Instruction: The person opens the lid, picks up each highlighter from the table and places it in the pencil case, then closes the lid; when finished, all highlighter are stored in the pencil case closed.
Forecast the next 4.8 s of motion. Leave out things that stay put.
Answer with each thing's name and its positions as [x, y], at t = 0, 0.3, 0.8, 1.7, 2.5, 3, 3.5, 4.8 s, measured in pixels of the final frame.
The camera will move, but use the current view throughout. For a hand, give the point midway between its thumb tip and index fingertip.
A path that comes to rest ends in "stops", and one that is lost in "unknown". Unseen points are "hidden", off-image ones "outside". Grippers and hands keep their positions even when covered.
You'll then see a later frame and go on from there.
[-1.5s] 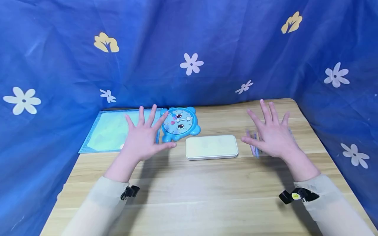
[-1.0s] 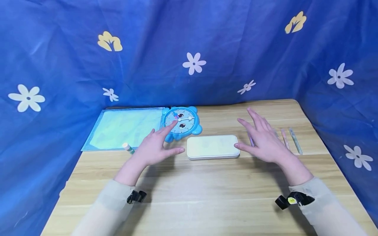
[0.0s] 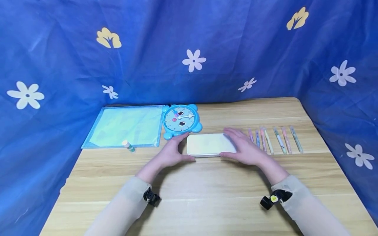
white plastic pencil case: [213, 145] [213, 145] [211, 144] [210, 143] [212, 142] [212, 142] [212, 140] [212, 135]
right hand: [212, 142] [209, 145] [207, 145] [206, 142] [216, 141] [221, 135] [222, 128] [218, 114]

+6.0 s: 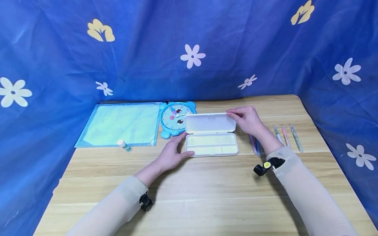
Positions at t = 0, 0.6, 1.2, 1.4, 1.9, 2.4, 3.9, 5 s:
right hand: [217, 113] [217, 113] [217, 113] [218, 113] [218, 112] [219, 112] [241, 121] [243, 130]

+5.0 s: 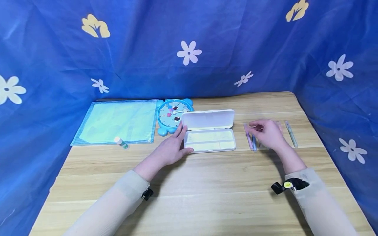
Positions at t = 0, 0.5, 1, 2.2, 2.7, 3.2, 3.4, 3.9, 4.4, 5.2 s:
pink and purple highlighter: [249, 137] [248, 137] [246, 127] [217, 128] [209, 138] stops
right hand: [239, 127] [236, 132] [236, 127] [202, 129] [196, 138] [197, 138] [198, 137] [212, 131] [232, 127] [247, 138]

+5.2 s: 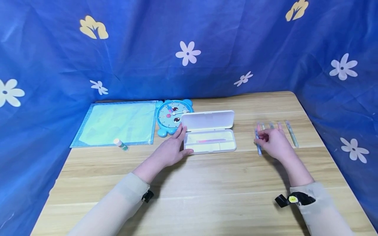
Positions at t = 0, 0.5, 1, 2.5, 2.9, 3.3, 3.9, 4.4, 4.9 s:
blue highlighter: [258, 143] [255, 141] [253, 132] [208, 138] stops
pink and peach highlighter: [259, 128] [259, 128] [259, 128] [259, 128] [259, 128] [259, 128] [259, 128] [259, 128] [262, 138]
right hand: [247, 139] [245, 140] [244, 134] [198, 137] [197, 138] [202, 134] [224, 125] [246, 124] [251, 135]

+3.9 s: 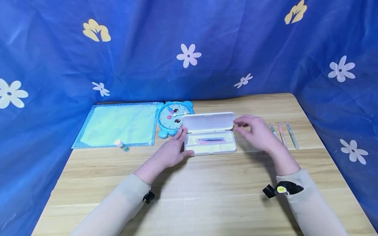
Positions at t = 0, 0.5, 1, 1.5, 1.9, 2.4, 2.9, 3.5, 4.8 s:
pink and peach highlighter: [259, 135] [259, 135] [262, 139] [259, 132] [258, 124] [239, 121] [219, 131] [208, 138] [207, 136]
right hand: [224, 126] [247, 125] [251, 136] [250, 133] [247, 123] [225, 121] [204, 131] [196, 138] [212, 128]

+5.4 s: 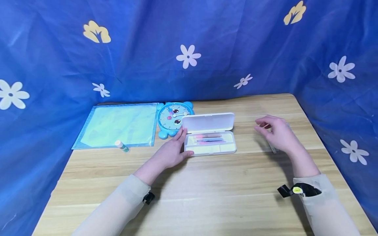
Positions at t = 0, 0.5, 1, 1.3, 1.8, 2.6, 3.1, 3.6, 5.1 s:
pale yellow highlighter: [271, 146] [268, 140] [266, 136] [264, 132] [247, 123] [208, 130] [202, 134] [202, 134] [208, 134]
right hand: [246, 125] [257, 136] [256, 138] [254, 133] [238, 124] [199, 131] [193, 136] [194, 137] [229, 128]

